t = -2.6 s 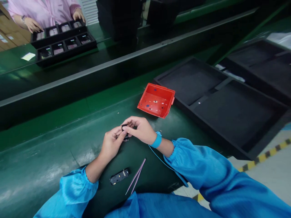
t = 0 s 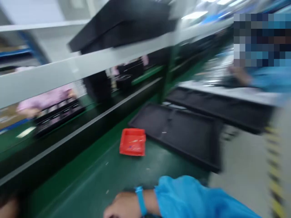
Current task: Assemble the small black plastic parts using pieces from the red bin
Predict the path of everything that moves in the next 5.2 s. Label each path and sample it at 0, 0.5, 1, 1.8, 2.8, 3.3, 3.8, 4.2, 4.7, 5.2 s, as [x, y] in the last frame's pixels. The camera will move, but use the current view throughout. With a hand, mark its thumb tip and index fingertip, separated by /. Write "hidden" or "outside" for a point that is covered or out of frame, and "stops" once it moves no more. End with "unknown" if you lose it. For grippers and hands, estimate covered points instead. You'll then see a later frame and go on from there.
small black plastic part with metal contacts: hidden hidden [109, 172] [115, 178] [117, 180] [113, 179] [112, 181] [114, 186] [115, 182] [115, 182]

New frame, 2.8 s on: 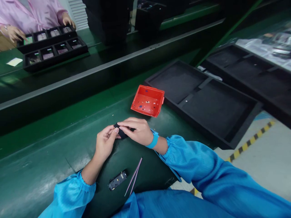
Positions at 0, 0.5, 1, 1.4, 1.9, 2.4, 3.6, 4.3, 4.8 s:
right hand: [122, 126]/[117, 125] [119, 133]/[112, 122] [119, 131]/[112, 123] [118, 125]/[119, 126] [117, 129]/[117, 128] [122, 132]/[121, 132] [118, 130]/[120, 129] [117, 129]/[120, 128] [115, 128]/[120, 127]

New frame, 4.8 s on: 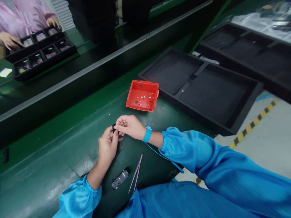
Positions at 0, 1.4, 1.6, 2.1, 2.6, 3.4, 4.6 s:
right hand: [112, 129]/[117, 127] [112, 128]/[116, 127] [113, 129]/[116, 127] [114, 129]/[117, 128] [122, 118]/[124, 117] [134, 106]/[129, 103] [116, 129]/[117, 126]

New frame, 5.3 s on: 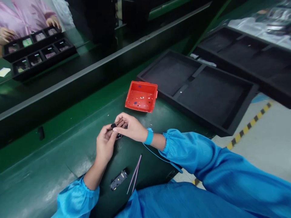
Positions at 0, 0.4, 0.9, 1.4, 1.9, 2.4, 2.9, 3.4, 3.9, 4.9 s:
small black plastic part with metal contacts: [116, 130] [117, 130] [113, 189] [113, 186] [117, 178] stops
small black plastic part with metal contacts: [41, 133] [41, 133] [41, 133] [41, 133] [47, 125] [112, 125] [110, 129] [112, 131] [114, 135] [112, 131]
left hand: [117, 130]/[115, 127] [114, 129]/[112, 128] [94, 122]/[100, 122] [79, 120]/[77, 116] [58, 121]/[55, 118] [116, 133]/[116, 128] [110, 129]/[112, 128] [113, 131]/[114, 128] [115, 130]/[118, 131] [118, 134]/[119, 130]
right hand: [114, 131]/[117, 125] [114, 135]/[116, 132] [119, 185]/[124, 183] [117, 188]/[117, 185] [111, 157]/[112, 154] [114, 124]/[117, 129] [113, 131]/[114, 127] [117, 128]/[111, 125] [114, 125]/[114, 127] [118, 131]/[116, 132]

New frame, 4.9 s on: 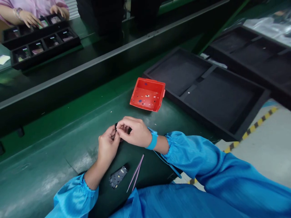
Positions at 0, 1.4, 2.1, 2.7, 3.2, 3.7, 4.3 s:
small black plastic part with metal contacts: [116, 128] [116, 128] [117, 127] [119, 128] [119, 129] [118, 128] [107, 167]
left hand: [120, 131]/[121, 127] [120, 130]/[120, 125] [120, 128]/[119, 123] [120, 128]/[120, 124] [121, 129]/[121, 125] [121, 130]/[119, 125] [111, 172]/[97, 161]
right hand: [121, 129]/[119, 130] [116, 127]/[118, 126] [122, 121]/[122, 118] [116, 127]/[115, 123] [115, 126]/[116, 123] [117, 128]/[116, 123] [119, 169]/[118, 171]

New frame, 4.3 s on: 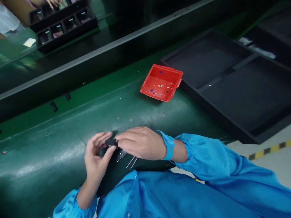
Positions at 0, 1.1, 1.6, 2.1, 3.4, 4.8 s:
small black plastic part with metal contacts: [121, 155] hidden [159, 63] hidden hidden hidden
small black plastic part with metal contacts: [112, 142] [117, 133] [161, 60] hidden hidden hidden
small flat black plastic part: [68, 96] [68, 96] [68, 96] [68, 96] [108, 129] [112, 145]
small flat black plastic part: [54, 107] [54, 107] [54, 107] [54, 107] [65, 100] [119, 107]
left hand: [114, 147]/[104, 137] [116, 143]/[117, 131] unknown
right hand: [122, 146]/[121, 148] [119, 139]/[118, 134] [159, 76]/[161, 63] [169, 63]/[169, 64] [117, 130]/[113, 129] [123, 109]/[118, 110]

